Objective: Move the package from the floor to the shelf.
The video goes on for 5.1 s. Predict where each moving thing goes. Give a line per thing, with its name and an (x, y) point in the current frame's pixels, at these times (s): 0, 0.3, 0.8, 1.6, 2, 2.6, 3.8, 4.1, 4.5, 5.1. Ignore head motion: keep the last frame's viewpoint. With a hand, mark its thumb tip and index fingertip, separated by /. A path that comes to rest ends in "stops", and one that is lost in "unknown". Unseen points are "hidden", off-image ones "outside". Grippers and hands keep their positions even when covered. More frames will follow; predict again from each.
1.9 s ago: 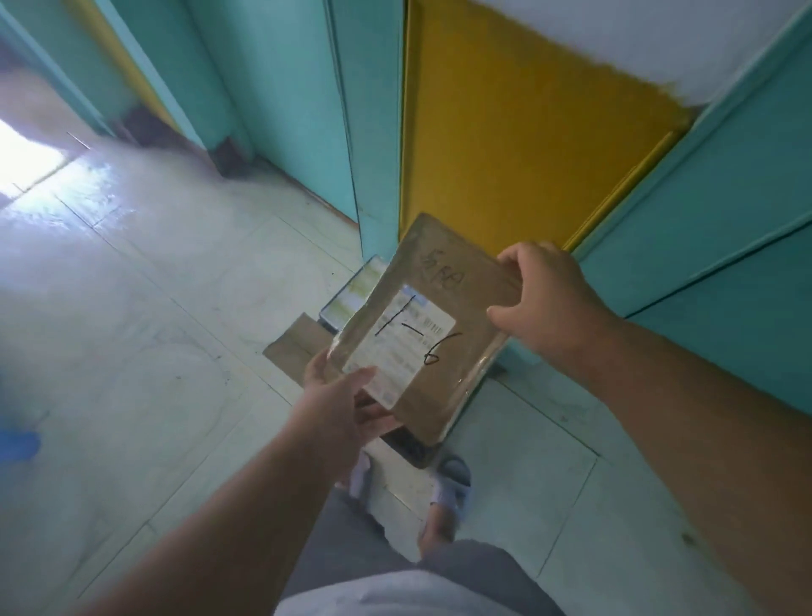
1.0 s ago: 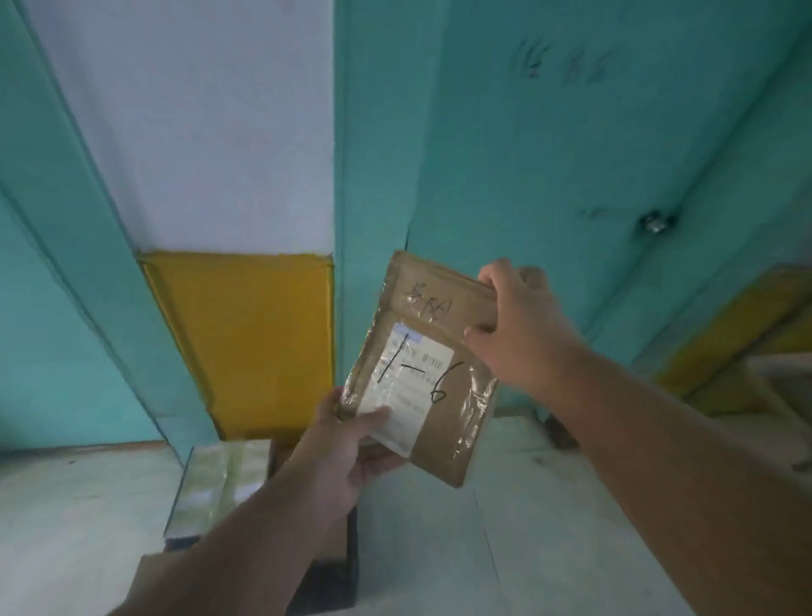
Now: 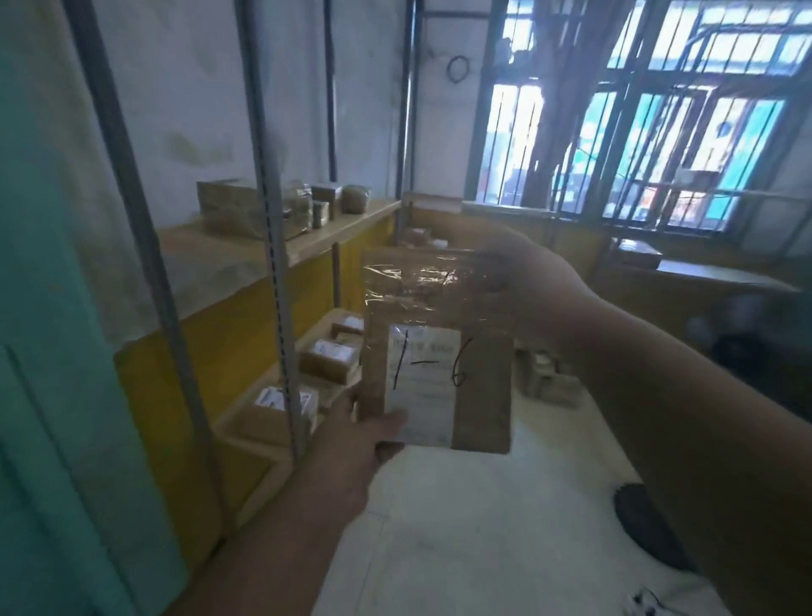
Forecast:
taped brown parcel marked 1-6: (438, 352) (521, 297) (512, 232) (465, 186) (444, 169) (403, 160) (403, 171) (403, 171) hidden hidden
left hand: (407, 416)/(386, 385) (490, 342)/(471, 321) (493, 262)/(475, 253) (457, 212)/(443, 202) (450, 203)/(433, 186) (418, 176)/(401, 176) (390, 170)/(380, 164) (403, 199)/(397, 198) (475, 286)/(478, 283) (486, 559)/outside
right hand: (462, 303)/(464, 261) (549, 257)/(557, 226) (530, 199)/(542, 180) (478, 167)/(488, 149) (454, 150)/(457, 134) (404, 135)/(400, 122) (392, 141)/(379, 128) (429, 154)/(412, 135) (508, 206)/(488, 190) (473, 378)/(432, 382)

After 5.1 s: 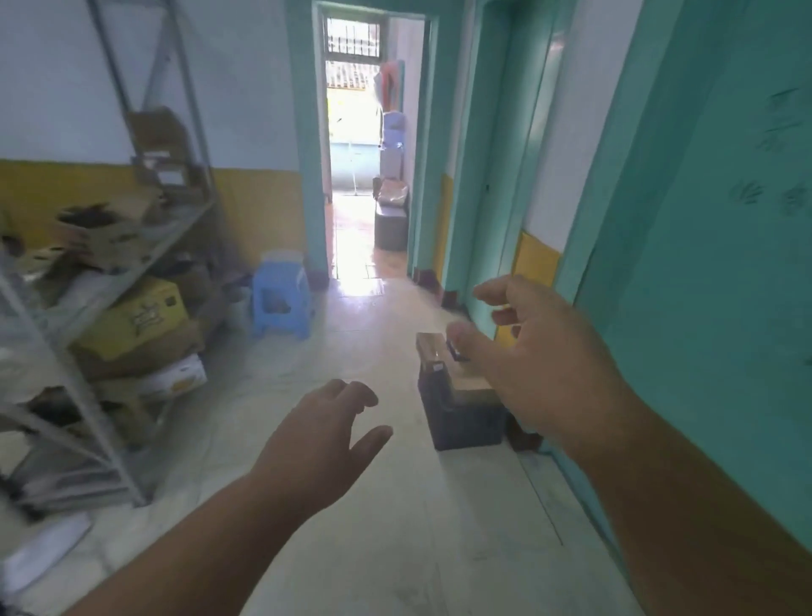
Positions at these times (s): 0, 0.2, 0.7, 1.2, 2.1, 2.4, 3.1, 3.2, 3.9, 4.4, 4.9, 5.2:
long cardboard box with blue lettering: (431, 349) (431, 349) (431, 349) (431, 349) (431, 349) (431, 349) (430, 347) (430, 348) (431, 265) (445, 220) (444, 227) (444, 246)
left hand: (391, 426)/(380, 398) (353, 375)/(343, 359) (384, 278)/(383, 273) (414, 255)/(413, 254) (425, 284)/(426, 286) (420, 318)/(421, 319) (418, 337)/(421, 339) (417, 339)/(420, 339) (418, 259)/(416, 264) (435, 217)/(435, 220) (446, 217)/(443, 223) (441, 239)/(448, 240)
right hand: (451, 315)/(470, 279) (389, 279)/(402, 262) (416, 233)/(425, 227) (442, 221)/(451, 217) (446, 261)/(455, 265) (441, 309)/(448, 313) (438, 348)/(447, 355) (437, 348)/(447, 354) (449, 259)/(451, 262) (452, 208)/(467, 215) (447, 218)/(457, 216) (444, 236)/(454, 235)

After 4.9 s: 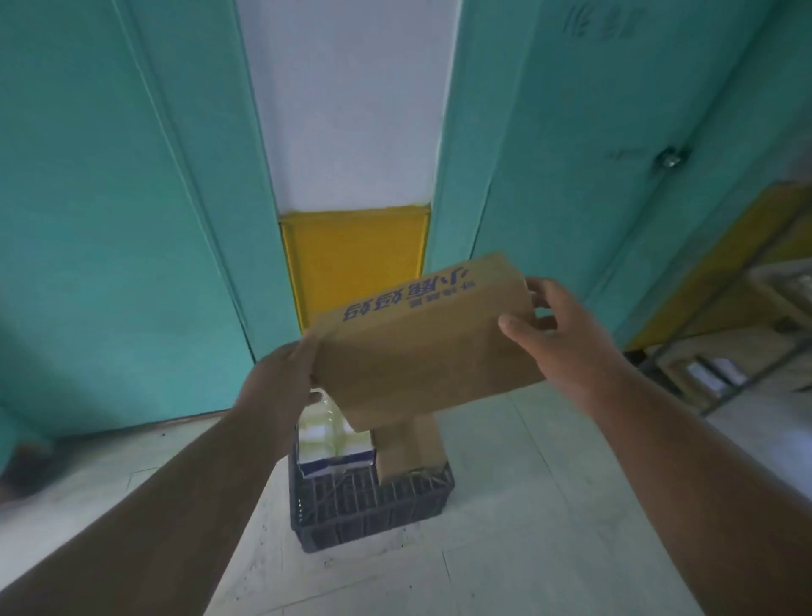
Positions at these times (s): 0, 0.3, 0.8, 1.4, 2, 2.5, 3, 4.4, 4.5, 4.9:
long cardboard box with blue lettering: (425, 343) (592, 356) (690, 353) (554, 314) (668, 319) outside outside outside outside outside
left hand: (313, 329)/(323, 346) (506, 364)/(504, 346) (599, 351)/(602, 328) (485, 310)/(484, 279) (588, 303)/(586, 300) outside outside outside outside outside
right hand: (498, 313)/(509, 283) (693, 332)/(702, 308) outside/(807, 374) (673, 275)/(640, 309) (757, 337)/(774, 314) outside outside outside outside outside

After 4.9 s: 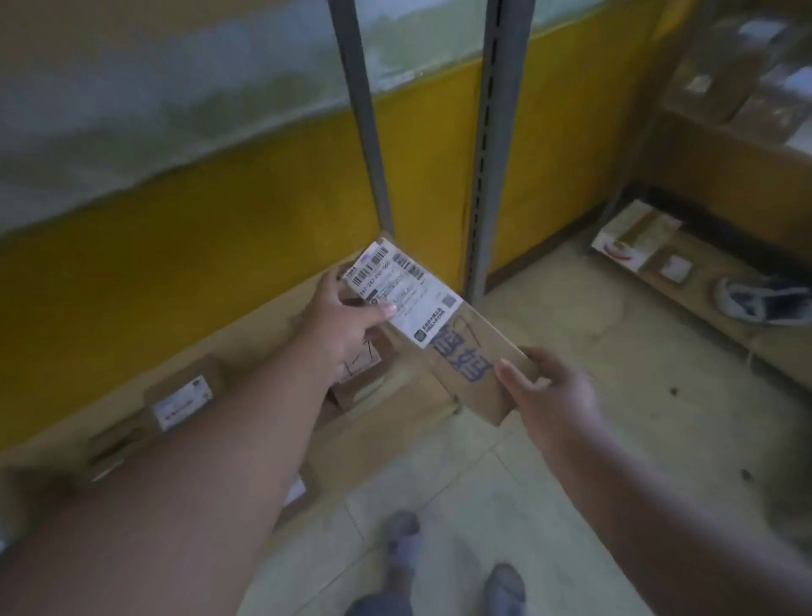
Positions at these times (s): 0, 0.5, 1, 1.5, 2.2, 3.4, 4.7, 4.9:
long cardboard box with blue lettering: (434, 328) (388, 284) (392, 280) (403, 285) (403, 285) hidden hidden hidden
left hand: (393, 312)/(365, 275) (358, 265)/(340, 244) (363, 256)/(331, 232) (382, 311)/(362, 289) outside unknown
right hand: (501, 358)/(512, 355) (452, 309)/(460, 303) (444, 298)/(457, 299) (444, 299)/(449, 283) outside unknown

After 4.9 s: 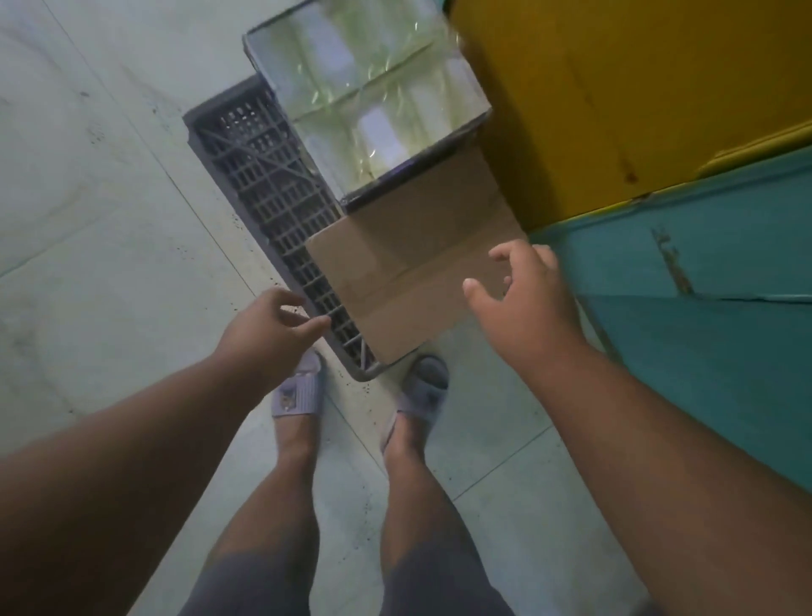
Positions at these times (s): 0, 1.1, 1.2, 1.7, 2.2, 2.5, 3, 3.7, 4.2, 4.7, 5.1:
cardboard box with yellow tape marked 1-8: (419, 254) (357, 311) (302, 338) hidden hidden hidden hidden hidden hidden hidden hidden
left hand: (332, 317)/(304, 302) (185, 452)/(85, 321) outside unknown
right hand: (468, 277)/(490, 252) (518, 346)/(647, 145) (600, 401)/outside unknown

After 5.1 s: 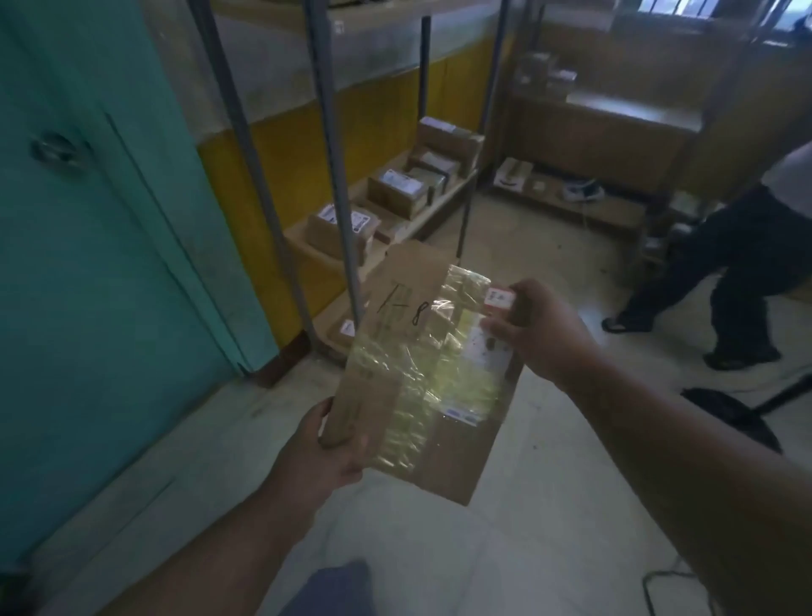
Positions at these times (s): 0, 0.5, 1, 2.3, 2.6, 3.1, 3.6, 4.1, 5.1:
cardboard box with yellow tape marked 1-8: (425, 371) (496, 249) (517, 198) (508, 203) (484, 237) (437, 263) (412, 267) (423, 255) hidden
left hand: (366, 435)/(346, 398) (453, 308)/(441, 295) (492, 248)/(471, 245) (509, 240)/(496, 243) (486, 268)/(475, 273) (441, 283)/(436, 286) (415, 288)/(408, 292) (446, 289)/(437, 291) (502, 298)/(488, 302)
right hand: (484, 316)/(498, 294) (530, 226)/(539, 205) (533, 181)/(533, 168) (498, 199)/(490, 193) (478, 233)/(470, 226) (427, 252)/(420, 245) (414, 262)/(403, 254) (435, 269)/(424, 264) (480, 251)/(451, 251)

